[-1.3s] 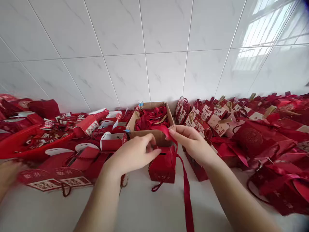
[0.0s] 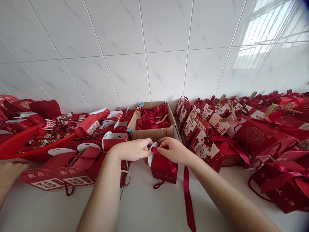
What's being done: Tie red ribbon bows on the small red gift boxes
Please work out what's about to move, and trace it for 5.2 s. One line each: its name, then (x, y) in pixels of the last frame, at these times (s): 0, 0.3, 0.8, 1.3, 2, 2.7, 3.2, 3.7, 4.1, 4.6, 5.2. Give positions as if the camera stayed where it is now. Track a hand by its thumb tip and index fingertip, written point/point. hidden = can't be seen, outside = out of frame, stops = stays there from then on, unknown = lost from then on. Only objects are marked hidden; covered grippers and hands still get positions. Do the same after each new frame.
red satin ribbon: (180, 166) (180, 166) (183, 166) (175, 153) (164, 151) stops
left hand: (150, 154)/(151, 152) (152, 153)/(147, 153) (155, 145)/(148, 150) (142, 120)/(135, 127) (132, 119)/(128, 129) (153, 143)/(149, 143) (154, 154)/(141, 151) (155, 147)/(141, 147) (155, 140)/(143, 145) (150, 136)/(145, 133) (141, 130)/(134, 123)
right hand: (158, 149)/(161, 157) (158, 150)/(161, 159) (159, 151)/(165, 157) (171, 172)/(167, 137) (181, 153)/(170, 140) (177, 152)/(175, 154) (178, 150)/(186, 157) (185, 147)/(177, 145) (191, 141)/(186, 141) (197, 132)/(192, 129) (202, 122)/(198, 119)

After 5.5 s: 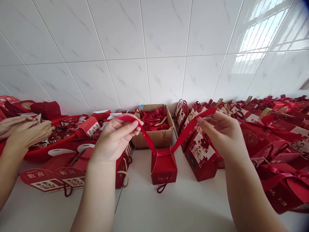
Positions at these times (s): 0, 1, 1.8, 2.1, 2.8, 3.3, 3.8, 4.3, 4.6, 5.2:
small red gift box with cord handle: (164, 168) (171, 187) (173, 181) (174, 183) (174, 183) (174, 183) (174, 183) (174, 183) (175, 187) (175, 184)
red satin ribbon: (164, 153) (172, 167) (170, 164) (183, 149) (179, 137) (177, 144) (174, 138) (174, 142) (175, 159) (175, 167)
left hand: (139, 124)/(137, 122) (150, 118)/(147, 116) (162, 119)/(161, 116) (182, 131)/(184, 126) (183, 133)/(178, 124) (173, 143)/(172, 152) (172, 141)/(179, 143) (158, 151)/(157, 144) (139, 173)/(136, 155) (136, 197)/(134, 182)
right hand: (198, 120)/(197, 123) (199, 121)/(202, 120) (196, 117)/(199, 120) (179, 134)/(175, 133) (183, 119)/(176, 128) (182, 146)/(185, 156) (182, 139)/(177, 145) (195, 136)/(213, 150) (211, 158)/(225, 173) (217, 174)/(224, 188)

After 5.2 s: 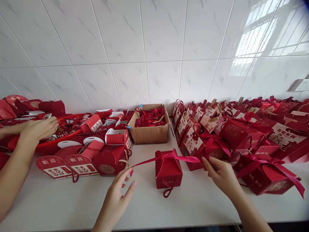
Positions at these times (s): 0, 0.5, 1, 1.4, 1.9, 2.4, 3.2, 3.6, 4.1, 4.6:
red satin ribbon: (168, 156) (168, 161) (169, 162) (170, 162) (168, 161) (175, 165) (172, 155) (172, 154) (172, 159) (171, 159)
left hand: (134, 179)/(133, 169) (130, 184)/(126, 174) (129, 185)/(125, 175) (129, 187)/(125, 178) (147, 168)/(147, 163) (164, 168)/(170, 161) (168, 148)/(164, 141) (170, 148)/(168, 145) (163, 150)/(160, 146) (160, 159)/(154, 166)
right hand: (203, 160)/(209, 173) (206, 165)/(211, 176) (216, 168)/(217, 178) (217, 168)/(218, 179) (193, 163)/(187, 163) (181, 165)/(190, 176) (173, 154)/(166, 146) (173, 154)/(171, 149) (171, 155)/(168, 156) (172, 155)/(168, 157)

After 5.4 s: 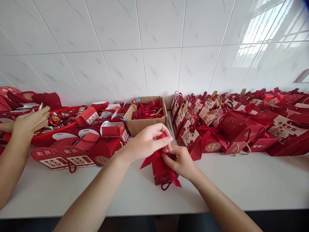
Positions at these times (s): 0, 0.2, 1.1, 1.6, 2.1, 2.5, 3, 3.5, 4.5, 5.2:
left hand: (174, 139)/(170, 141) (183, 136)/(183, 128) (162, 149)/(162, 150) (161, 148)/(161, 148) (162, 149)/(163, 150) (160, 152)/(162, 148) (160, 150)/(159, 147) (158, 154)/(157, 155) (160, 158)/(163, 162) (159, 156)/(160, 156)
right hand: (165, 156)/(163, 162) (162, 153)/(166, 161) (164, 151)/(166, 153) (164, 152)/(161, 150) (165, 151)/(164, 153) (165, 149)/(164, 156) (163, 151)/(162, 160) (163, 152)/(159, 157) (164, 151)/(162, 159) (164, 151)/(162, 159)

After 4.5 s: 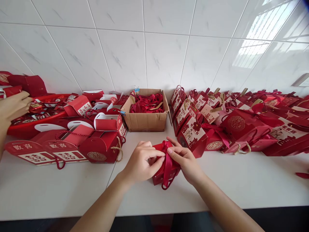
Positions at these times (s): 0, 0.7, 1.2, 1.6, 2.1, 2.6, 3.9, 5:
red satin ribbon: (167, 151) (165, 152) (162, 151) (163, 152) (164, 154) (164, 156) (167, 157) (168, 163)
left hand: (163, 157)/(166, 160) (162, 154)/(162, 154) (158, 151)/(161, 153) (157, 151)/(159, 155) (158, 155)/(160, 158) (157, 155)/(160, 157) (156, 149)/(157, 152) (155, 154)/(160, 159)
right hand: (168, 149)/(165, 157) (168, 149)/(165, 158) (165, 152)/(160, 155) (171, 148)/(173, 143) (173, 147)/(171, 143) (186, 168)/(191, 172) (174, 153)/(165, 157) (174, 157)/(161, 167)

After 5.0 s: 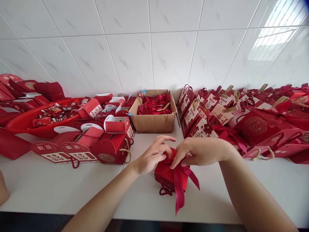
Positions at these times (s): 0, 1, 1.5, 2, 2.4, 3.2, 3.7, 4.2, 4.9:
red satin ribbon: (177, 168) (177, 163) (176, 161) (177, 161) (176, 160) (178, 163) (177, 162) (176, 163) (176, 166)
left hand: (163, 157)/(168, 163) (171, 155)/(169, 161) (171, 153)/(168, 161) (174, 158)/(167, 161) (176, 154)/(165, 158) (178, 159)/(163, 160) (174, 151)/(168, 161) (170, 153)/(165, 162) (170, 154)/(166, 160)
right hand: (184, 162)/(170, 172) (186, 159)/(174, 156) (184, 154)/(180, 156) (185, 158)/(180, 156) (181, 153)/(179, 152) (184, 153)/(182, 151) (187, 152)/(182, 153) (177, 158)/(175, 160) (175, 165)/(176, 167)

